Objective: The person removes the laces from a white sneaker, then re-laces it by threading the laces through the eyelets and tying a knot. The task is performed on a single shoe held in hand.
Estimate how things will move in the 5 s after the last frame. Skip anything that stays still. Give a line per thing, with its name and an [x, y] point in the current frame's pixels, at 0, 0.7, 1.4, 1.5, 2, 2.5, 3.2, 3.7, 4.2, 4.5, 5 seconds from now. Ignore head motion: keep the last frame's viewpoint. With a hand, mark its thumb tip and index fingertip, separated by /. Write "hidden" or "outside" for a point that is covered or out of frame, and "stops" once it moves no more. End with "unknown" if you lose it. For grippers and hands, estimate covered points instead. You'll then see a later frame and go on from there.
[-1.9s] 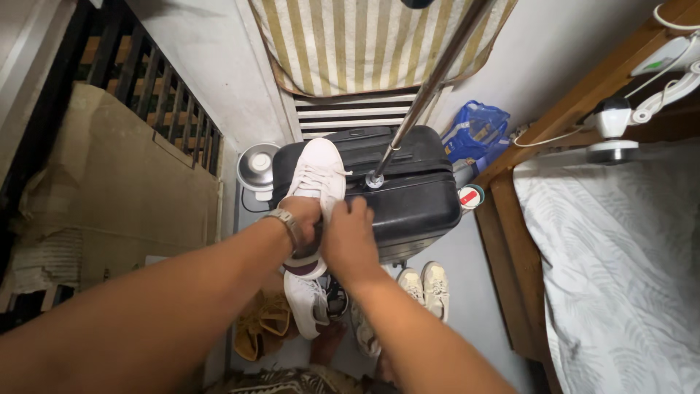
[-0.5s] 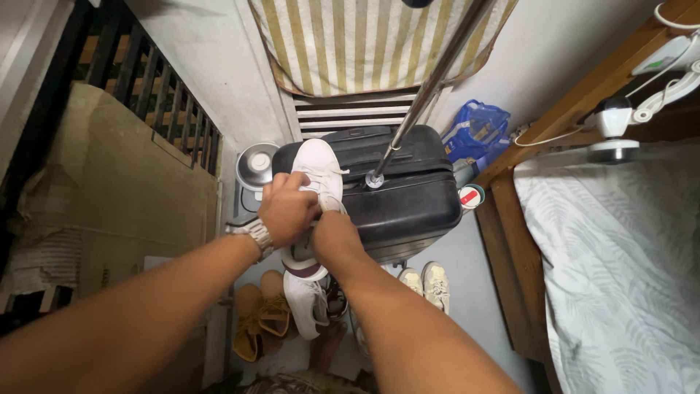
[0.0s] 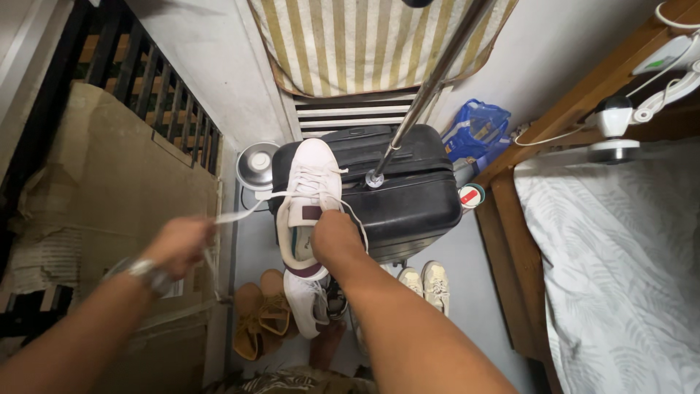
white sneaker with maroon tongue patch: [310, 202] [315, 200] [307, 204] [307, 204] [311, 202] [307, 203] [313, 199] [285, 222] [329, 250] [336, 235] [334, 248]
white shoelace: [273, 197] [323, 190] [262, 196] [267, 201] [318, 188] [268, 202] [312, 188] [281, 210] [322, 230] [338, 213] [334, 223]
left hand: [212, 220]/[220, 232] [307, 203]/[311, 198] [145, 197]/[143, 204] [167, 215]/[154, 219] [298, 205]/[301, 197] [195, 220]/[191, 223] [308, 217]/[303, 213] [238, 263]/[236, 273] [318, 324]/[327, 313] [364, 332]/[360, 320] [363, 354]/[358, 334]
right hand: [324, 236]/[328, 230] [325, 231]/[327, 226] [323, 234]/[326, 230] [322, 233]/[325, 228] [324, 229]/[325, 227] [324, 231]/[324, 229] [327, 229]/[326, 231] [335, 235]/[338, 253] [383, 246]/[379, 248] [385, 235]/[383, 235] [393, 269]/[390, 278]

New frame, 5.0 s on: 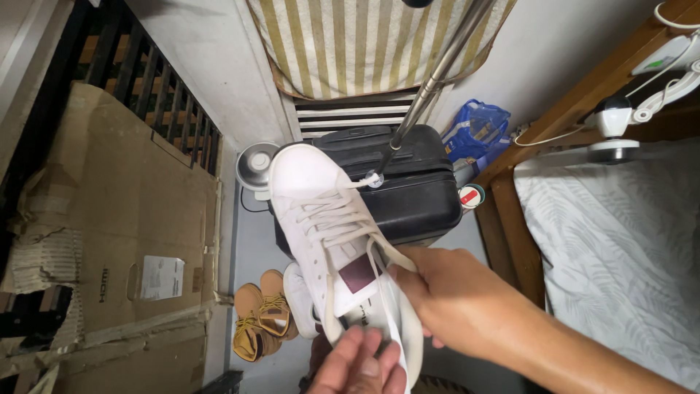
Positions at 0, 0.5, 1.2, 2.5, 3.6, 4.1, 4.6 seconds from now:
white sneaker with maroon tongue patch: [337, 246] [327, 228] [326, 208] [275, 270] [245, 270] [313, 295] [299, 288]
white shoelace: [337, 221] [329, 222] [328, 203] [402, 309] [368, 244] [333, 270] [362, 259]
left hand: [365, 353]/[359, 333] [270, 303]/[326, 265] [325, 263]/[325, 227] [277, 257]/[289, 268] [235, 230]/[248, 251] [318, 229]/[340, 258] [283, 238]/[286, 269]
right hand: [397, 268]/[393, 276] [377, 281]/[362, 246] [368, 280]/[360, 257] [404, 244]/[382, 254] [480, 266]/[473, 272] [341, 249]/[342, 238] [458, 269]/[453, 263]

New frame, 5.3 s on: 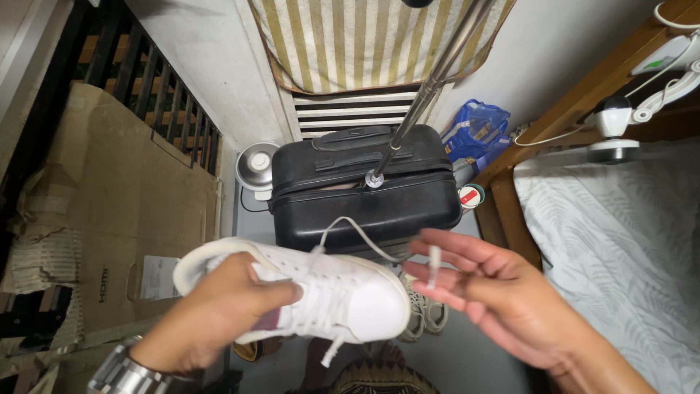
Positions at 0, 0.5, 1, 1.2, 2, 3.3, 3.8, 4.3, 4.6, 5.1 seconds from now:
white sneaker with maroon tongue patch: [306, 293] [340, 323] [348, 327] [346, 325] [351, 318] [344, 258] [343, 261] [345, 250] [341, 251] [326, 261]
white shoelace: [350, 228] [357, 329] [357, 327] [354, 327] [361, 312] [365, 228] [347, 250] [366, 247] [355, 240] [350, 247]
left hand: [301, 289]/[291, 298] [325, 288]/[320, 292] [336, 285]/[328, 301] [343, 284]/[347, 289] [340, 284]/[348, 291] [338, 253]/[354, 259] [297, 246]/[346, 244] [292, 239]/[347, 222] [284, 245]/[340, 223] [292, 255]/[324, 233]
right hand: [457, 295]/[424, 239] [384, 274]/[364, 250] [372, 281]/[359, 264] [377, 297]/[360, 273] [358, 277]/[353, 270] [354, 256]/[359, 250] [361, 299]/[360, 292] [466, 285]/[466, 277] [421, 273]/[420, 261] [377, 296]/[376, 286]

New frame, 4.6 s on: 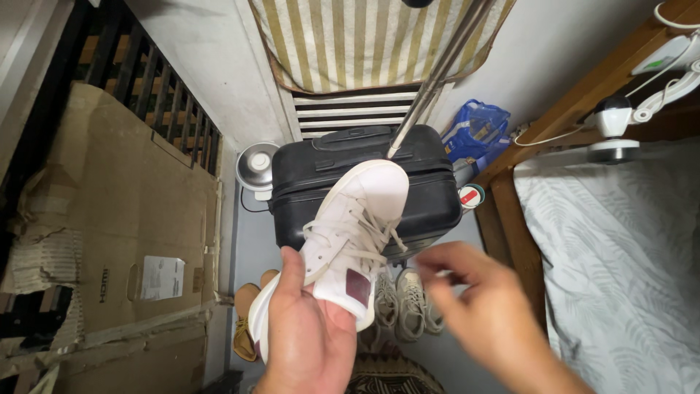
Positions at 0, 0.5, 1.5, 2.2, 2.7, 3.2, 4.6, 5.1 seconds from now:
white sneaker with maroon tongue patch: [341, 250] [326, 259] [309, 253] [326, 253] [325, 257] [341, 270] [283, 257] [282, 248]
white shoelace: [355, 239] [350, 245] [322, 238] [348, 240] [358, 273] [360, 267] [320, 282] [301, 254]
left hand: [284, 244]/[341, 221] [292, 253]/[324, 231] [245, 272]/[290, 235] [277, 253]/[318, 219] [268, 283]/[305, 253] [250, 322]/[321, 267] [196, 313]/[258, 263] [204, 267]/[260, 226]
right hand: [422, 272]/[421, 259] [378, 294]/[377, 284] [407, 297]/[406, 280] [369, 305]/[370, 292] [477, 319]/[477, 311] [397, 387]/[386, 331] [431, 304]/[432, 294] [369, 309]/[371, 304]

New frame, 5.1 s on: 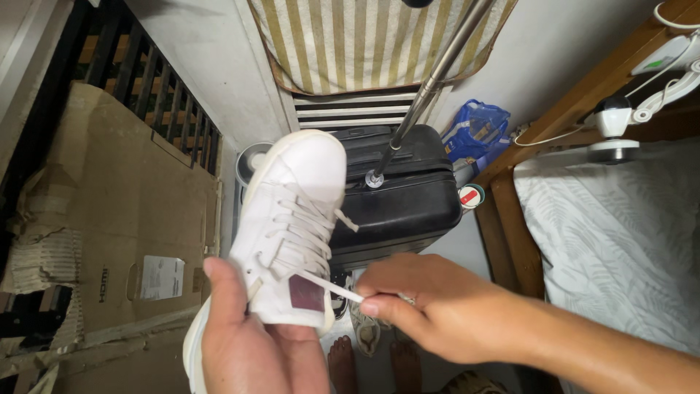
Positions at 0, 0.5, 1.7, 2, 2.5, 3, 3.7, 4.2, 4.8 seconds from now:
white sneaker with maroon tongue patch: [284, 247] [294, 249] [310, 259] [305, 262] [277, 268] [299, 311] [312, 312] [327, 295] [282, 286]
white shoelace: [303, 254] [310, 257] [321, 242] [318, 251] [303, 268] [313, 278] [334, 296] [335, 279] [324, 286]
left hand: [207, 266]/[263, 226] [268, 252]/[286, 242] [314, 267]/[318, 258] [314, 274]/[312, 260] [213, 277]/[251, 265] [293, 322]/[295, 294] [256, 298]/[309, 292] [287, 298]/[329, 301] [252, 282]/[266, 274]
right hand: [371, 309]/[373, 303] [391, 331]/[397, 333] [334, 289]/[329, 290] [339, 310]/[345, 289] [409, 291]/[413, 303] [335, 281]/[303, 243] [354, 285]/[353, 253] [333, 336]/[333, 337] [424, 282]/[411, 284]

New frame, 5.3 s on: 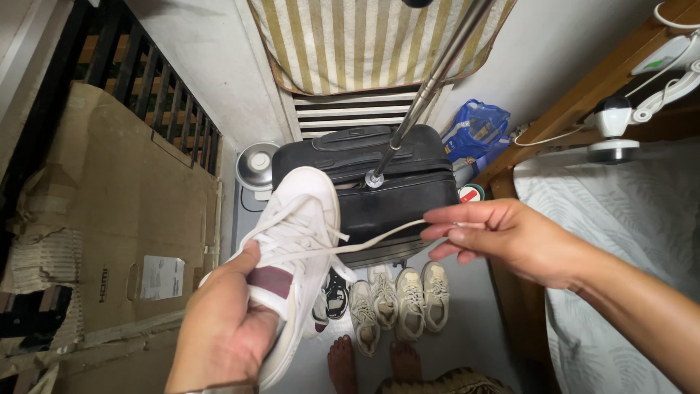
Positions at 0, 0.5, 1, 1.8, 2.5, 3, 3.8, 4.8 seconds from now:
white sneaker with maroon tongue patch: [290, 257] [308, 262] [323, 237] [327, 248] [331, 259] [334, 264] [348, 281] [343, 313]
white shoelace: [334, 247] [355, 210] [355, 226] [353, 234] [353, 237] [370, 245] [377, 264] [376, 313]
left hand: [251, 242]/[271, 238] [264, 238]/[284, 233] [281, 240]/[307, 234] [317, 264]/[320, 249] [334, 270]/[333, 254] [351, 275]/[349, 254] [342, 276]/[348, 280] [353, 289]/[348, 280]
right hand: [458, 235]/[432, 221] [522, 159]/[499, 148] [407, 243]/[389, 229] [375, 293]/[374, 287] [377, 295]/[364, 264] [367, 320]/[365, 302] [365, 318]/[372, 318] [414, 332]/[371, 255]

